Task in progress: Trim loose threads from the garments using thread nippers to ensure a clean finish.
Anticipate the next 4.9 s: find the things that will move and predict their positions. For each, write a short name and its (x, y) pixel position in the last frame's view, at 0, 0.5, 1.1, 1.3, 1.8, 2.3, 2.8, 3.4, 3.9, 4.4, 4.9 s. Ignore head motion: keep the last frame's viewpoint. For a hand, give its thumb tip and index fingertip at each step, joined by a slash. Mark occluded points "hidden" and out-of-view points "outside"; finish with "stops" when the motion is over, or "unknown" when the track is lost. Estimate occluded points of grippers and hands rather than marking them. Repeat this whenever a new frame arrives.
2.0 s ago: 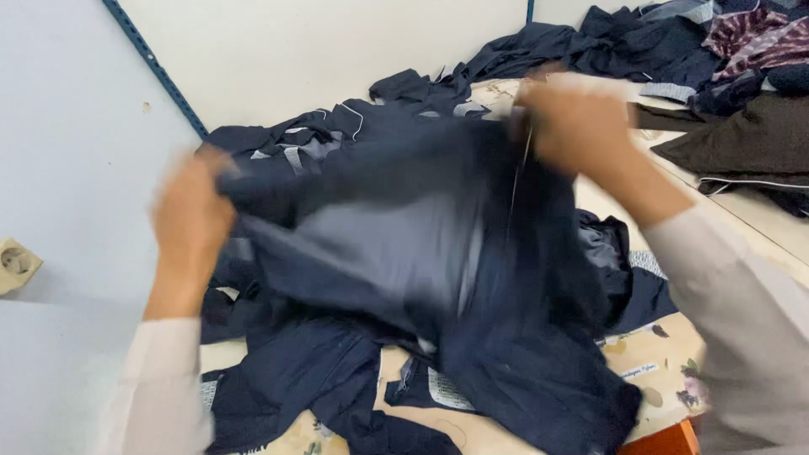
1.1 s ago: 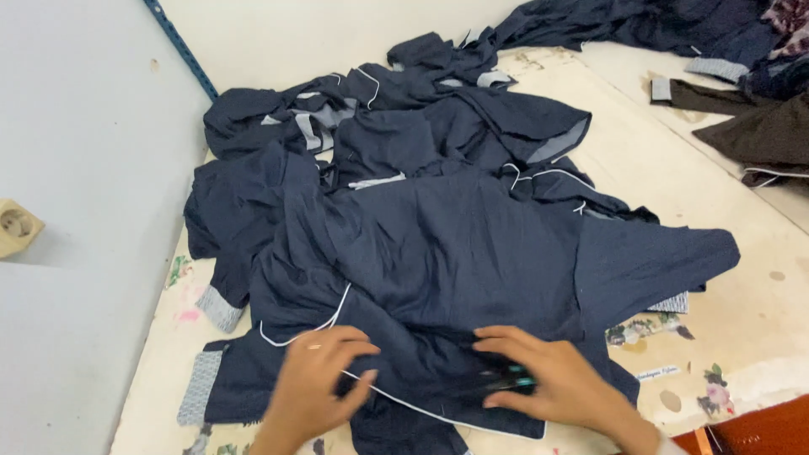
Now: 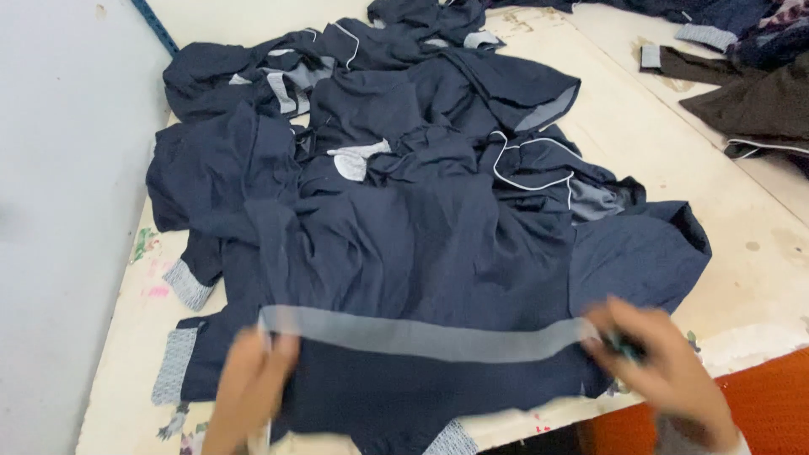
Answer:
navy shirt with white piping and grey inside: (423, 278) (419, 253) (408, 266) (413, 264) (416, 257) (413, 260) (411, 257) (414, 250) (403, 245) (409, 258) (412, 268)
green-handled thread nippers: (619, 344) (497, 308) (570, 301) (558, 313) (505, 326) (499, 327) (520, 348) (526, 353) (578, 358) (565, 354) (556, 328)
left hand: (292, 339)/(271, 373) (404, 298)/(408, 273) (475, 315)/(477, 323) (500, 336)/(467, 337) (489, 339)/(476, 323) (489, 341)/(477, 322) (458, 307)/(441, 303) (477, 330)/(470, 289) (471, 324)/(462, 322) (462, 338)/(440, 332) (486, 333)/(453, 328)
right hand: (583, 345)/(580, 344) (466, 319)/(503, 297) (546, 299)/(541, 287) (533, 306)/(532, 298) (502, 334)/(514, 314) (502, 328)/(510, 316) (486, 331)/(532, 340) (525, 325)/(520, 312) (545, 343)/(545, 350) (540, 344)/(537, 328) (534, 335)/(553, 309)

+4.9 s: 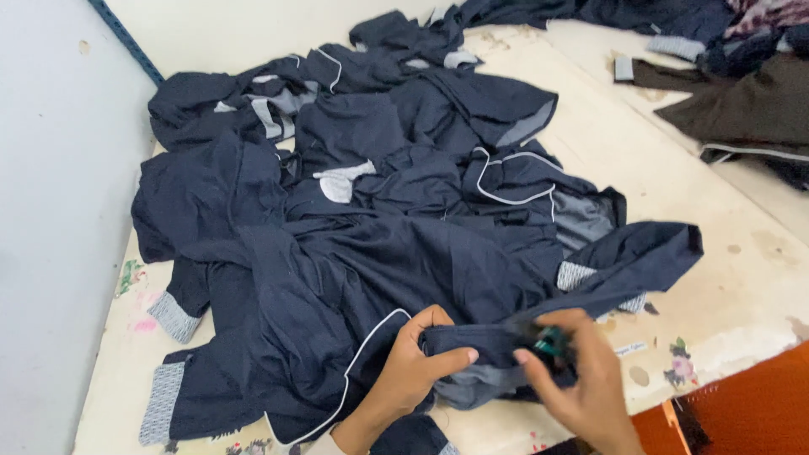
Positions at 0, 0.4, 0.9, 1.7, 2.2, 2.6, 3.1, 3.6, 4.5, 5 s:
green-handled thread nippers: (544, 344) (493, 355) (512, 353) (628, 221) (471, 330) (503, 311) (488, 307) (503, 304) (478, 382) (446, 345)
left hand: (475, 352)/(441, 349) (477, 367)/(449, 358) (484, 378)/(461, 363) (369, 362)/(352, 379) (395, 370)/(401, 383) (399, 362)/(395, 348) (368, 339)/(362, 376) (328, 326)/(345, 318) (381, 342)/(391, 348) (373, 339)/(380, 349)
right hand: (522, 353)/(540, 325) (489, 358)/(499, 349) (497, 362)/(500, 337) (612, 213)/(628, 205) (434, 342)/(431, 326) (465, 311)/(485, 316) (450, 309)/(455, 308) (464, 308)/(464, 283) (447, 358)/(442, 361) (436, 353)/(441, 338)

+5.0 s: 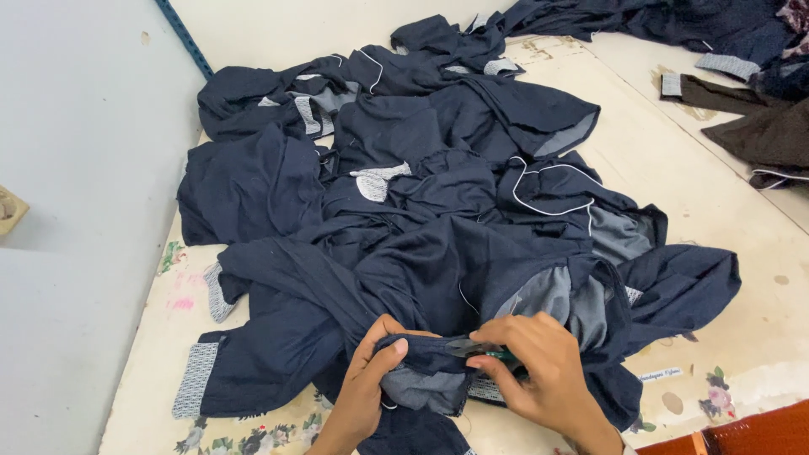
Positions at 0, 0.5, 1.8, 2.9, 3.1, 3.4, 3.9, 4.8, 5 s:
navy shirt with white piping and grey inside: (427, 301) (430, 300) (409, 341) (387, 300) (388, 294) (390, 292) (385, 299) (385, 309) (385, 311)
green-handled thread nippers: (480, 349) (482, 343) outside (542, 256) (513, 259) (569, 246) (587, 275) (498, 294) (518, 289)
right hand: (471, 356)/(476, 342) (474, 344)/(477, 339) (722, 221)/(741, 140) (538, 267)/(523, 242) (531, 263)/(510, 247) (555, 236)/(538, 229) (587, 269)/(555, 252) (500, 303)/(516, 283) (510, 296)/(532, 274)

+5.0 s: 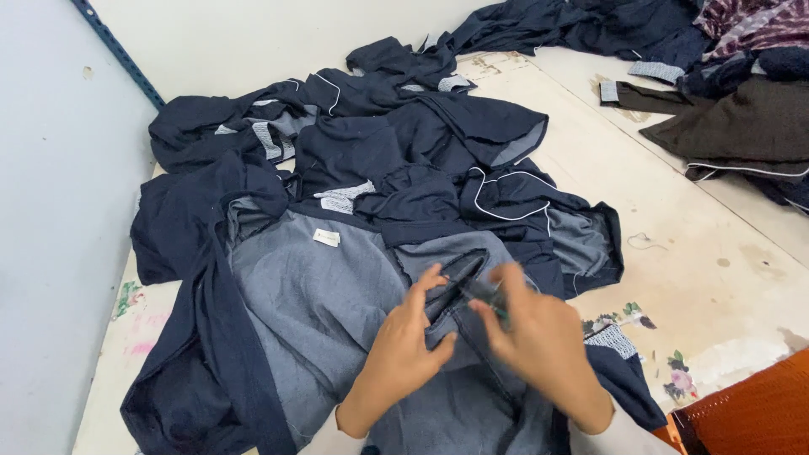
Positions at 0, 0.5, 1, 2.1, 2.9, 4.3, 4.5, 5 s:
navy shirt with white piping and grey inside: (354, 335) (357, 340) (351, 341) (359, 339) (381, 358) (336, 308) (341, 309) (346, 311)
green-handled thread nippers: (483, 298) (485, 320) (475, 320) (583, 315) (644, 220) (543, 272) (551, 296) (549, 337)
left hand: (450, 335)/(441, 267) (463, 319)/(459, 297) (432, 299)/(430, 304) (456, 322)/(425, 276) (118, 301)/(146, 273) (459, 411)/(448, 385) (514, 431)/(526, 384) (487, 358)/(486, 342)
right hand: (476, 306)/(495, 282) (497, 319)/(470, 303) (460, 327)/(480, 301) (573, 315)/(567, 306) (576, 218)/(615, 239) (513, 268)/(529, 274) (520, 291)/(534, 297) (508, 339)/(510, 339)

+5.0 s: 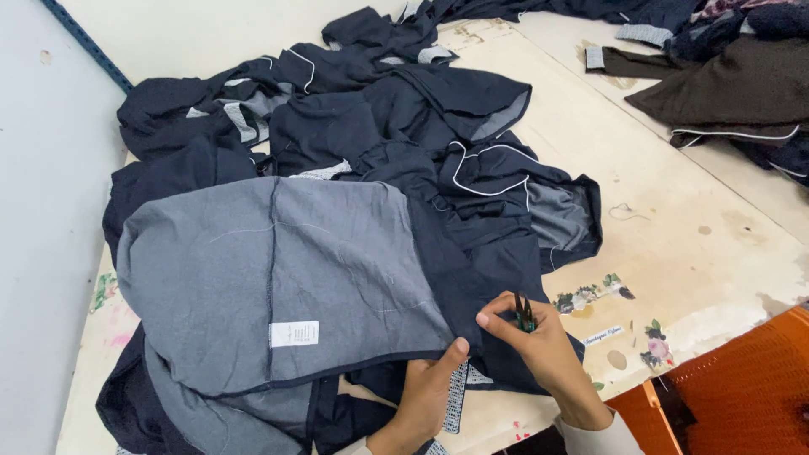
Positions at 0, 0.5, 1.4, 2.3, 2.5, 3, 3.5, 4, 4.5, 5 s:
navy shirt with white piping and grey inside: (316, 297) (311, 292) (311, 290) (302, 290) stops
green-handled thread nippers: (523, 315) (510, 324) (502, 347) (478, 352) (494, 347) (513, 334) (516, 349) (526, 326) (479, 339) (471, 334)
left hand: (462, 338)/(462, 322) (447, 341)/(453, 345) (451, 341)/(447, 326) (442, 334)/(453, 351) (447, 338)/(446, 327) (454, 341)/(455, 341) (448, 337)/(441, 342) (438, 332)/(430, 316) (443, 345)/(446, 340) (441, 345)/(436, 351)
right hand: (482, 319)/(484, 319) (502, 333)/(503, 311) (476, 356)/(481, 332) (466, 356)/(469, 341) (473, 350)/(474, 335) (478, 326)/(478, 317) (486, 364)/(488, 330) (529, 318)/(509, 304) (464, 347)/(468, 329) (461, 340)/(466, 333)

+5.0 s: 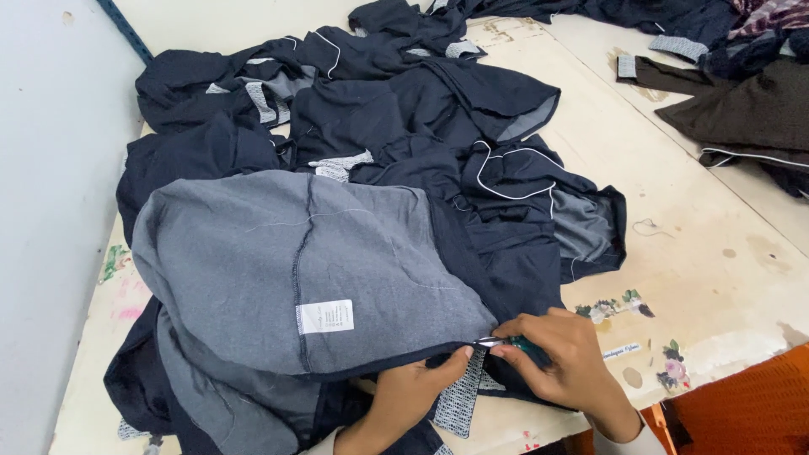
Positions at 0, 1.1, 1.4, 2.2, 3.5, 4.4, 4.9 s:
navy shirt with white piping and grey inside: (329, 284) (335, 292) (342, 306) (346, 316) (342, 318) (358, 318) (363, 317)
green-handled thread nippers: (503, 343) (509, 419) (489, 391) (446, 329) (499, 355) (591, 262) (487, 248)
left hand: (468, 350)/(460, 355) (390, 331)/(386, 318) (400, 346)/(383, 328) (428, 378)/(412, 344) (430, 354)/(442, 349) (422, 353)/(421, 329) (409, 407)/(397, 384)
right hand: (493, 348)/(497, 340) (512, 393)/(500, 392) outside (437, 337)/(442, 324) (482, 360)/(489, 351) (574, 256)/(579, 238) (480, 250)/(467, 241)

